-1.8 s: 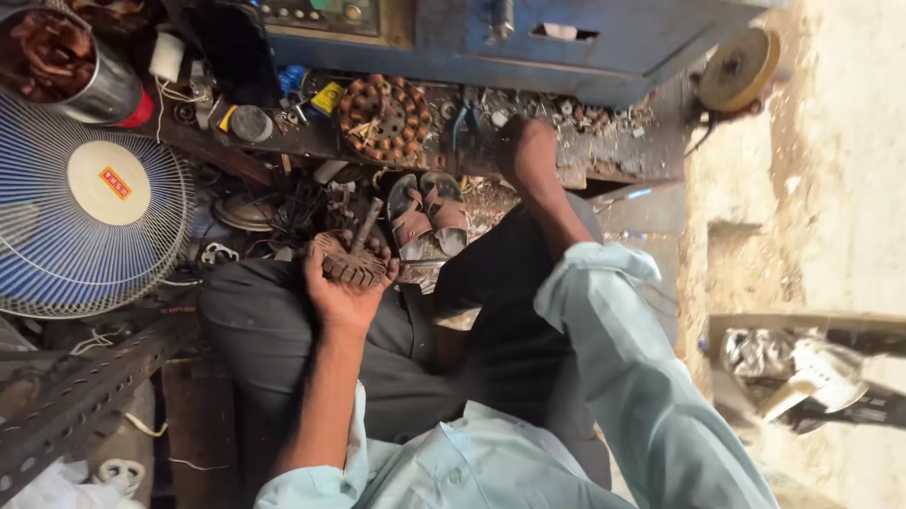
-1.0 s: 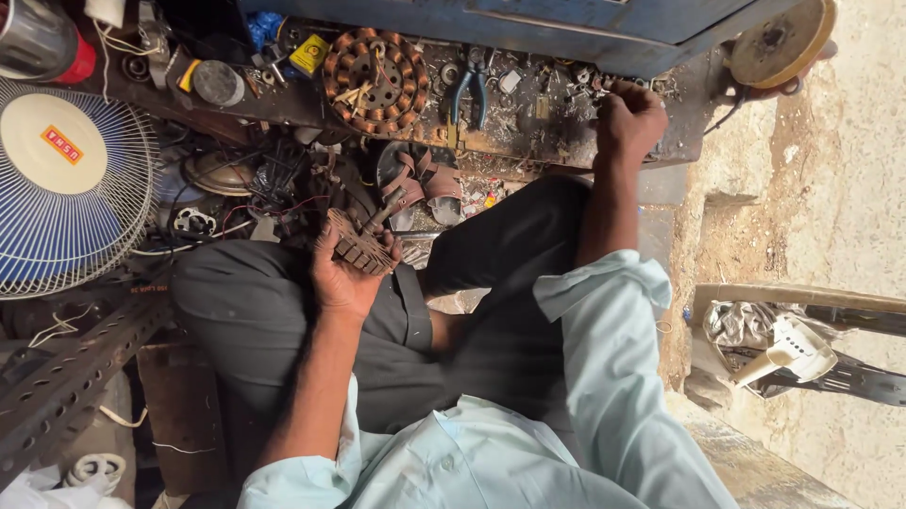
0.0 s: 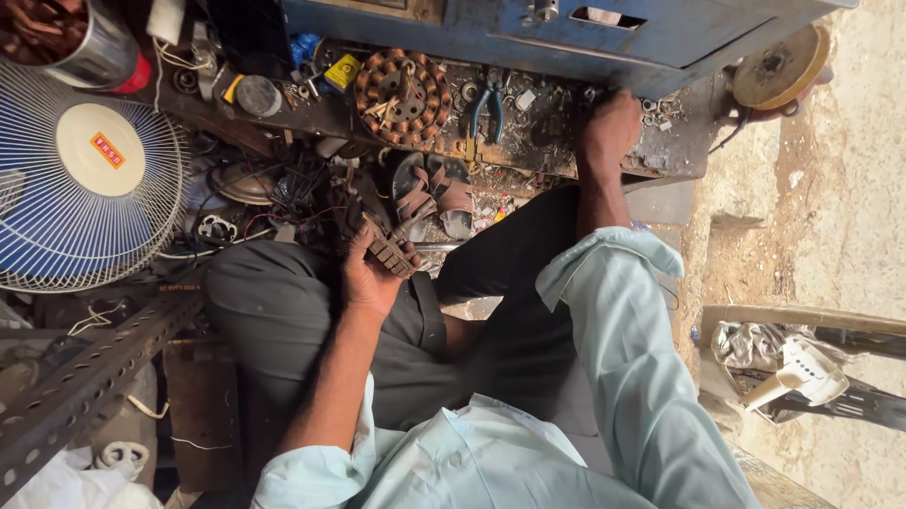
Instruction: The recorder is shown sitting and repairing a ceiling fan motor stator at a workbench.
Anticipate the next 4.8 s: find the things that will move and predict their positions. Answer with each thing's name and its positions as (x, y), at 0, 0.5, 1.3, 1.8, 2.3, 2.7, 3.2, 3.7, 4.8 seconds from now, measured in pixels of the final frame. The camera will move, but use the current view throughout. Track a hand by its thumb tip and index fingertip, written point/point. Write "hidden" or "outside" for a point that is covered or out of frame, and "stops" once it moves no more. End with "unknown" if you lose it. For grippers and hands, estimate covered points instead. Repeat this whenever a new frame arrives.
rusty slotted stator core with shaft: (388, 247) (389, 246) (395, 240) (397, 246) (401, 253) (392, 249) (366, 232) stops
left hand: (361, 227)/(386, 220) (363, 222)/(385, 214) (369, 221)/(390, 216) (373, 221)/(392, 221) (379, 229)/(393, 223) (360, 220)/(391, 214) (315, 223)/(379, 197) (317, 224)/(371, 194) (324, 219)/(385, 204)
right hand: (605, 99)/(607, 99) (546, 160)/(546, 153) (531, 219)/(525, 199) outside unknown

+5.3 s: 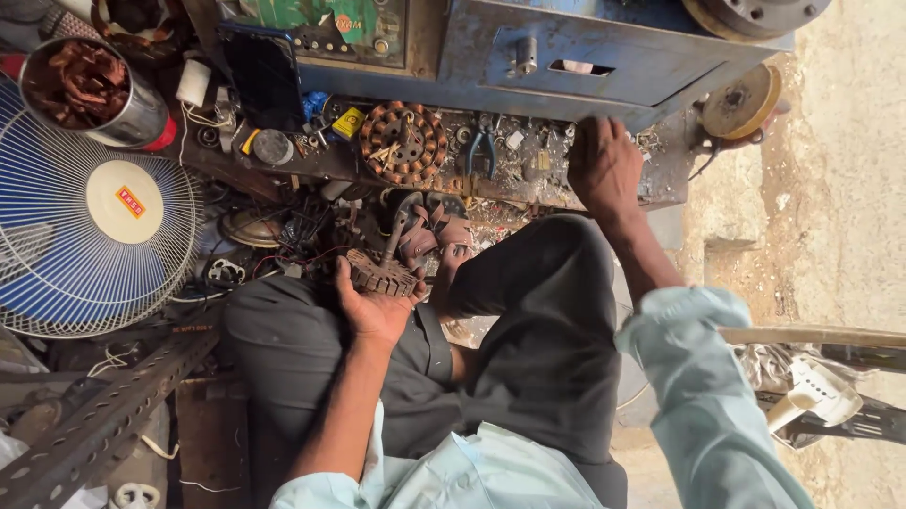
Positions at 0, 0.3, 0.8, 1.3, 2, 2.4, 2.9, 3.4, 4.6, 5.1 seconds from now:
rusty slotted stator core with shaft: (381, 273) (385, 274) (386, 272) (456, 303) (533, 300) (552, 309) (542, 317) (520, 352) (537, 332) (540, 320)
left hand: (338, 260)/(394, 246) (341, 259)/(394, 244) (344, 256)/(397, 239) (488, 331)/(444, 267) (518, 330)/(509, 279) (512, 326)/(523, 290) (520, 331)/(524, 290) (537, 376)/(569, 316) (565, 364)/(576, 342) (546, 353)/(559, 337)
right hand: (583, 130)/(586, 126) outside (563, 202)/(556, 198) (478, 274)/(436, 283) (549, 269)/(497, 268) (551, 279)/(522, 263) (531, 323)/(501, 287) (495, 354)/(462, 338) (593, 314)/(486, 270) (604, 305)/(496, 267)

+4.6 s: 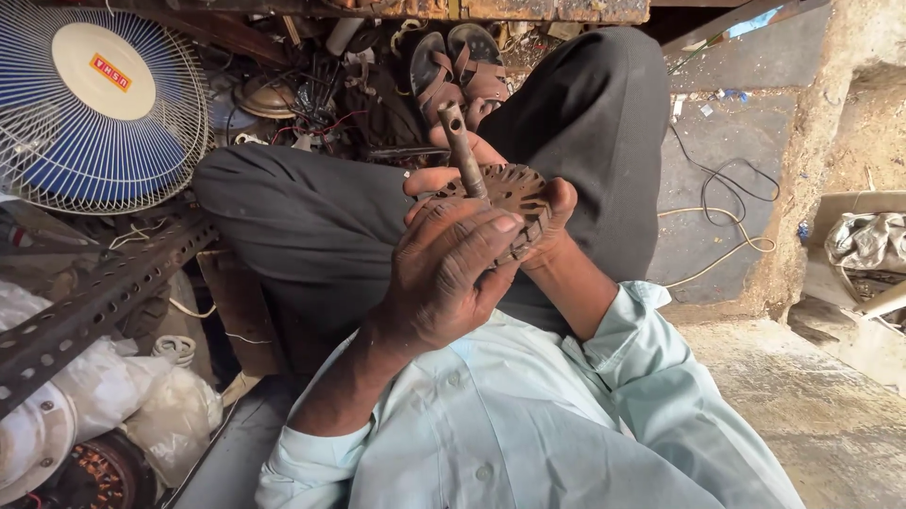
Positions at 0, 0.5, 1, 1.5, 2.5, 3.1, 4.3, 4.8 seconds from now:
rusty slotted stator core with shaft: (484, 209) (488, 195) (490, 167) (554, 129) (526, 147) (526, 127) hidden hidden
blue-handled pliers: outside outside outside outside (492, 233) (414, 128) outside outside
left hand: (521, 250)/(504, 222) (493, 237)/(481, 216) (486, 224)/(463, 190) outside (467, 263)/(473, 215) (433, 141)/(422, 112) (209, 286)/(219, 245) (171, 430)/(232, 399)
right hand: (569, 184)/(437, 131) (590, 172)/(448, 126) (529, 140)/(470, 127) (625, 123)/(538, 64) (587, 125)/(510, 79) (594, 97)/(511, 63) unknown

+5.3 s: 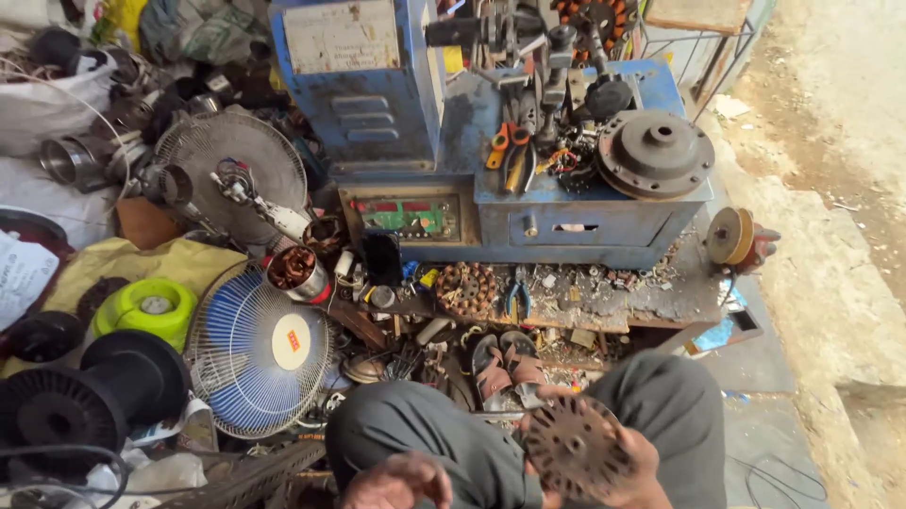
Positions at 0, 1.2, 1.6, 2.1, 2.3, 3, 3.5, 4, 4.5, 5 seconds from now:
rusty slotted stator core with shaft: (578, 448) (516, 333) (512, 338) (517, 331) (516, 336) (503, 337) (503, 338) (500, 338) (507, 335) (509, 336)
left hand: (363, 499)/(424, 473) (518, 374)/(480, 290) (511, 373)/(477, 296) (512, 362)/(503, 318) (508, 352)/(511, 332) (504, 369)/(467, 292) (503, 368)/(464, 293) (494, 361)/(463, 297) (497, 355)/(471, 298) (500, 344)/(483, 310)
right hand: (613, 466)/(547, 432) (575, 308)/(498, 304) (566, 308)/(499, 306) (564, 305)/(500, 307) (562, 308)/(499, 310) (547, 329)/(506, 325) (542, 329)/(503, 326) (543, 328)/(498, 329) (548, 326)/(501, 326) (552, 327)/(503, 331)

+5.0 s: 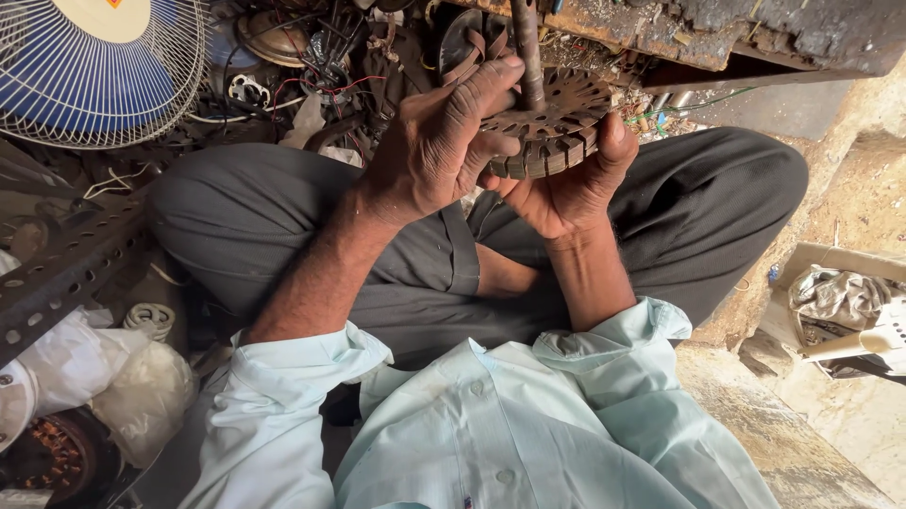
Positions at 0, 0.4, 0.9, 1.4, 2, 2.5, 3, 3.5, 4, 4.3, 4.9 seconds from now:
rusty slotted stator core with shaft: (539, 123) (549, 121) (558, 121) (566, 130) (553, 120) (541, 120) (530, 127) (540, 127) (528, 122) (522, 129) (561, 149)
left hand: (518, 142)/(506, 65) (528, 163)/(513, 100) (530, 174)/(517, 111) (534, 188)/(525, 118) (543, 177)/(528, 125) (502, 108)/(496, 102) (517, 125)/(507, 115) (533, 166)/(531, 126) (498, 108)/(498, 101) (503, 135)/(509, 113) (492, 138)/(497, 94)
right hand: (627, 122)/(522, 96) (636, 120)/(524, 83) (647, 116)/(529, 80) (643, 156)/(556, 81) (589, 145)/(549, 65) (542, 165)/(577, 60) (608, 93)/(513, 85) (566, 124)/(557, 63) (522, 137)/(557, 65) (589, 123)/(552, 70) (653, 128)/(555, 47)

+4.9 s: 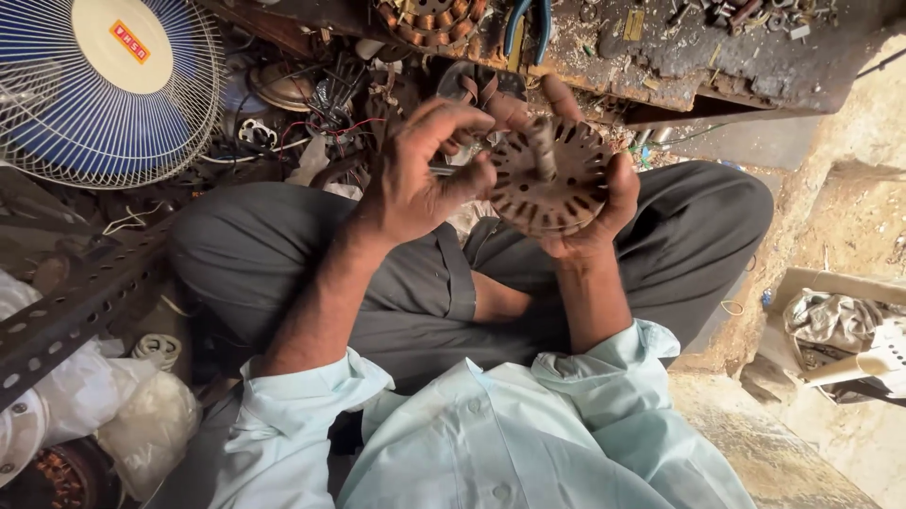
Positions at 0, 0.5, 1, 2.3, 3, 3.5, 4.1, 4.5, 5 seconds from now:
rusty slotted stator core with shaft: (549, 175) (534, 184) (525, 180) (521, 177) (527, 192) (524, 172) (526, 168) (520, 168) (517, 168)
left hand: (487, 166)/(491, 127) (522, 266)/(513, 121) (529, 241)/(507, 117) (515, 196)/(497, 136) (504, 176)/(485, 166) (476, 154)/(497, 113) (494, 151)/(489, 122) (491, 148)/(479, 127) (493, 150)/(482, 137)
right hand: (630, 157)/(541, 86) (609, 179)/(544, 79) (579, 184)/(538, 101) (576, 145)/(512, 106) (560, 148)/(501, 123) (581, 116)/(511, 116) (594, 124)/(517, 107) (577, 126)/(520, 107) (567, 133)/(510, 105)

